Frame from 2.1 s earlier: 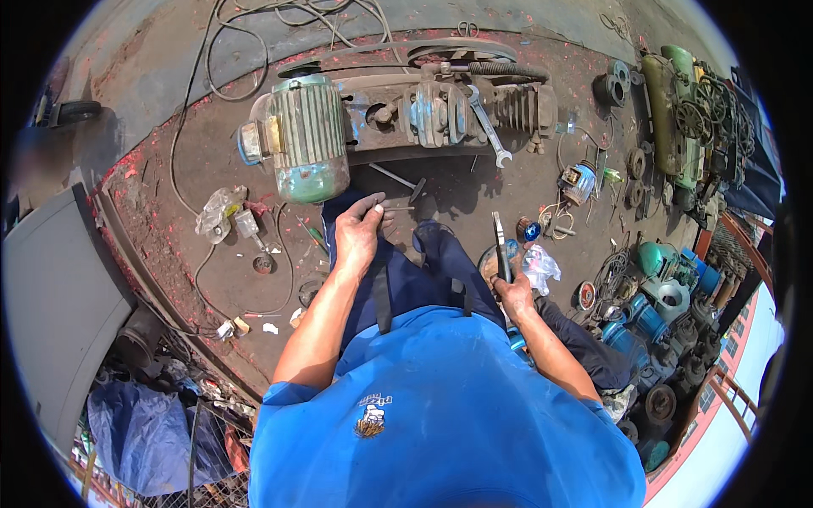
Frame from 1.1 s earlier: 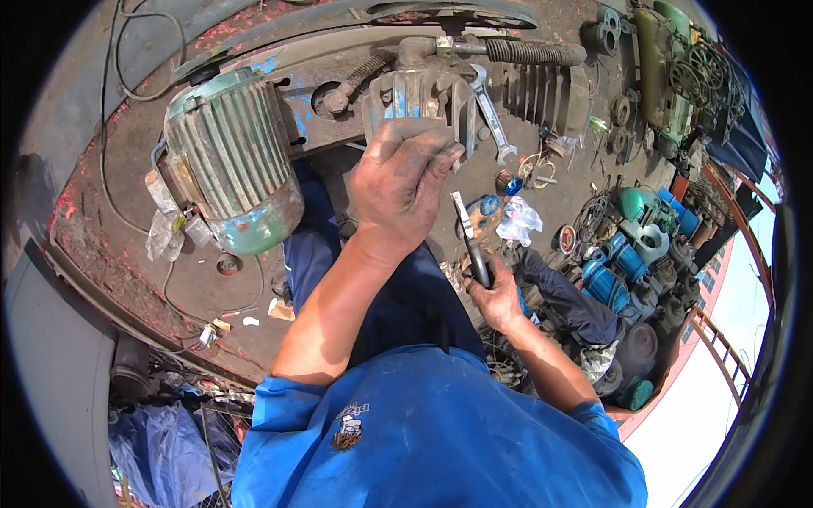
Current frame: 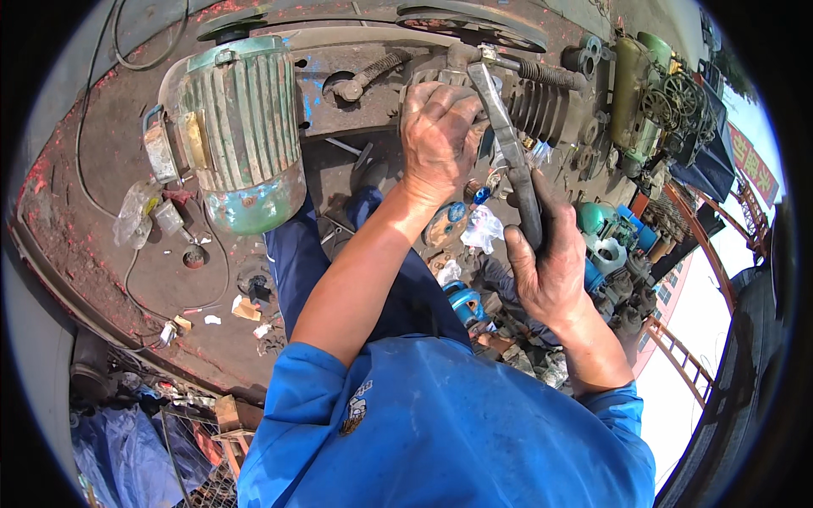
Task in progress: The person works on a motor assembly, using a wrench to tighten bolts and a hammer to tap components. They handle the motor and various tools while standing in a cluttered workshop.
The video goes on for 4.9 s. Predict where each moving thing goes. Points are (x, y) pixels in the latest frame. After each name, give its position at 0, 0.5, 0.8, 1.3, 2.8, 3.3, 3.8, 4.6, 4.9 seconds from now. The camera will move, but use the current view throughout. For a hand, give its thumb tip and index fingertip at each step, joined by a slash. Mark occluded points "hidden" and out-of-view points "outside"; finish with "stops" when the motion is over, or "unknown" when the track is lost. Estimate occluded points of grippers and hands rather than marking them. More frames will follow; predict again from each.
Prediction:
combination pliers with dark handles: (512, 155) (579, 154) (559, 104) (551, 112) (457, 249) (448, 240) (453, 246) (424, 257) (442, 224)
small L-shaped hex key: (479, 124) (488, 110) hidden hidden (467, 140) (449, 133) (409, 181) (469, 21) (456, 45)
left hand: (477, 126)/(482, 104) (480, 114)/(483, 96) (469, 119)/(483, 96) (473, 112)/(477, 94) (470, 120)/(472, 103) (475, 110)/(467, 102) (416, 182)/(413, 176) (476, 61)/(465, 39) (451, 49)/(428, 27)
right hand: (504, 230)/(533, 176) (601, 194)/(609, 179) (622, 109)/(609, 85) (612, 120)/(596, 73) (465, 278)/(476, 230) (452, 281)/(463, 240) (436, 284)/(437, 271) (410, 290)/(410, 280) (438, 237)/(454, 227)

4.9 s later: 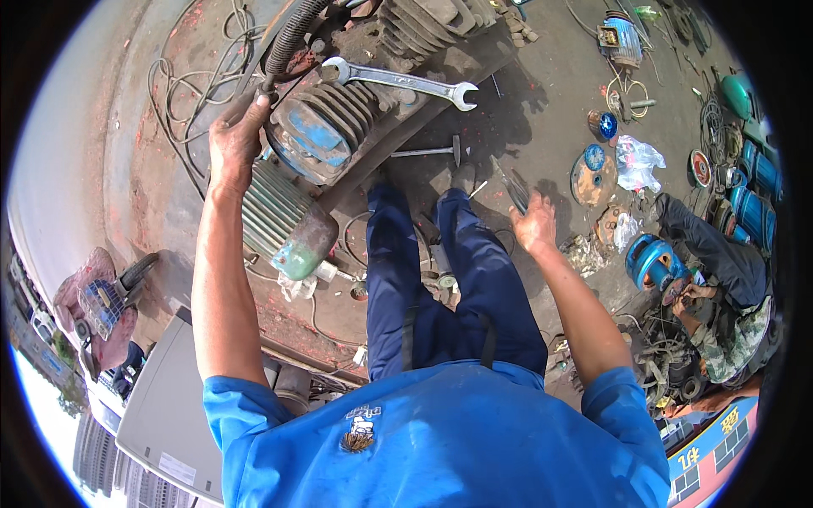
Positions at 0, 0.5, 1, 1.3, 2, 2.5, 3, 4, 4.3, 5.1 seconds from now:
large double open-end wrench: (399, 81) (413, 100) (153, 286) (171, 210) (196, 102) (182, 99) (177, 159) (241, 45) (162, 109) (162, 156)
small L-shaped hex key: (242, 116) (246, 165) (282, 211) (317, 251) (284, 140) (252, 159) (287, 178) (281, 113) stops
left hand: (266, 102)/(263, 95) (263, 133)/(235, 120) (311, 197)/(272, 176) (314, 238)/(304, 217) (270, 128)/(257, 123) (251, 145)/(223, 133) (266, 160)/(296, 171) (266, 105)/(266, 98) stops
right hand: (513, 209)/(533, 189) (475, 131)/(491, 130) (183, 297)/(163, 268) (207, 190)/(190, 106) (228, 91)/(215, 81) (205, 100)/(186, 83) (211, 119)/(162, 121) (230, 36)/(248, 34) (201, 95)/(188, 92) (207, 131)/(201, 124)

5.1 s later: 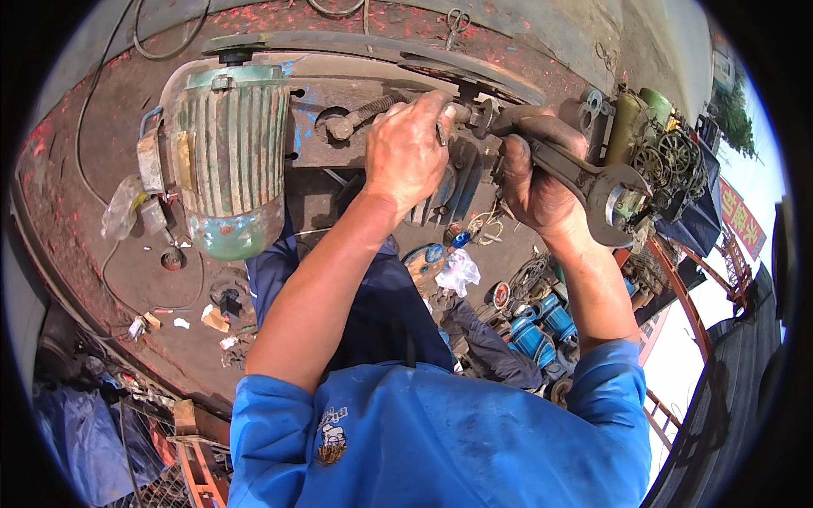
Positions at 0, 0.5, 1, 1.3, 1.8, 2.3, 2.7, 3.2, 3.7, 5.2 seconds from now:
large double open-end wrench: (556, 161) (574, 58) (504, 66) (590, 105) (531, 58) (555, 71) (585, 114) (507, 66) (530, 67) (535, 149)
small L-shaped hex key: (441, 132) (441, 130) (441, 130) (437, 131) (438, 131) (436, 131) (435, 131) (436, 129) (434, 129) (442, 114)
right hand: (504, 135)/(510, 123) (550, 44)/(537, 51) (510, 36)/(505, 53) (547, 84)/(551, 77) (532, 31)/(524, 44) (510, 70)/(519, 66) (541, 90)/(548, 80) (518, 31)/(510, 53) (525, 53)/(522, 59) (509, 118)/(512, 99)

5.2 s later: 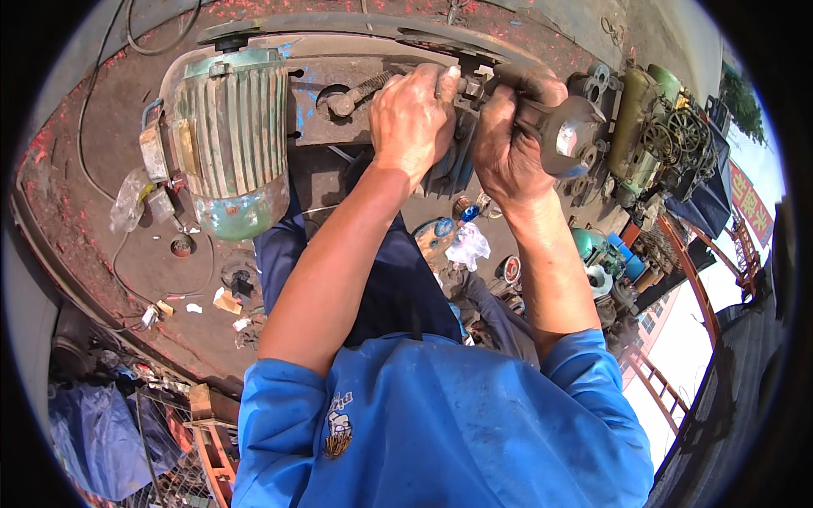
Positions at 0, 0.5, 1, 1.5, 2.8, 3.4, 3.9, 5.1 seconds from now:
large double open-end wrench: (531, 117) (550, 114) (550, 76) (511, 47) (536, 117) (561, 30) (498, 36) (520, 139)
right hand: (504, 87)/(504, 68) (526, 82)/(522, 66) (525, 55)/(519, 38) outside (551, 79)/(536, 67) outside outside (532, 138)/(545, 120)

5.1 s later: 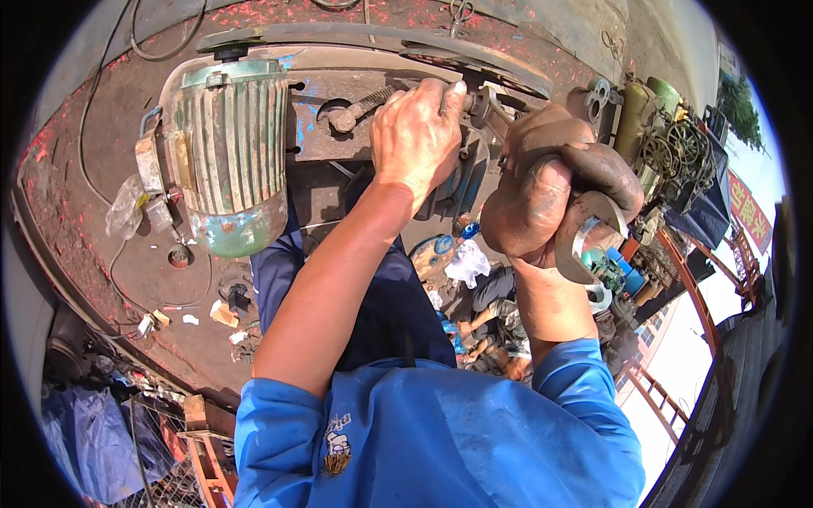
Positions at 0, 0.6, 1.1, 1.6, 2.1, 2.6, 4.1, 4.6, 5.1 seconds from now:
large double open-end wrench: (533, 163) (531, 35) (521, 166) (487, 50) (566, 148) (502, 49) (513, 62) (609, 83) (568, 101)
right hand: (548, 162)/(560, 143) outside (509, 210)/(551, 198) outside (583, 139)/(607, 121) outside outside (659, 32)/(628, 40) (575, 39)/(567, 38)

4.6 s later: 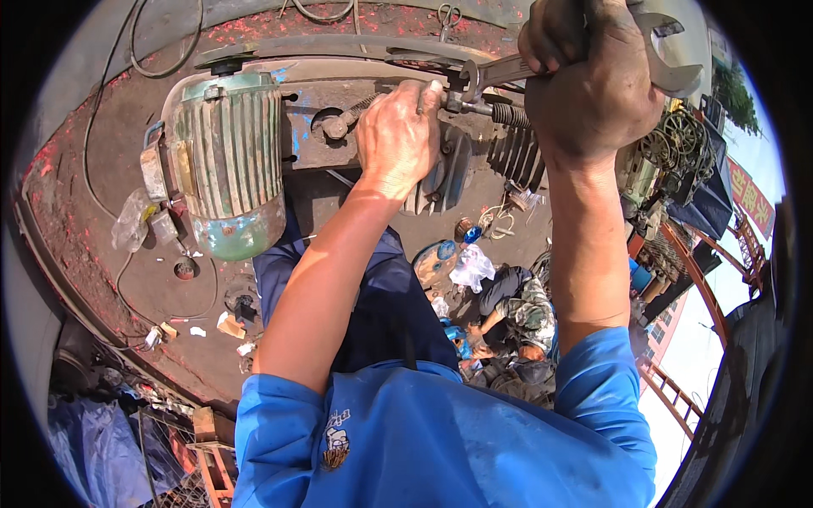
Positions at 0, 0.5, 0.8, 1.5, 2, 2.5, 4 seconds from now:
large double open-end wrench: (565, 58) (535, 85) (472, 105) (656, 194) (604, 106) (636, 176) (609, 111)
small L-shaped hex key: (420, 100) (423, 103) (409, 99) (496, 108) (544, 118) (547, 123) (545, 126)
left hand: (436, 90)/(420, 106) (438, 91)/(419, 107) (433, 88)/(415, 105) (453, 82)/(427, 68) (553, 125)/(547, 101) stops
right hand: outside/(578, 14) (534, 25)/(528, 25) (494, 6)/outside (699, 181)/(689, 185) (647, 82)/(637, 83) (647, 163)/(636, 156) (644, 84)/(632, 89)

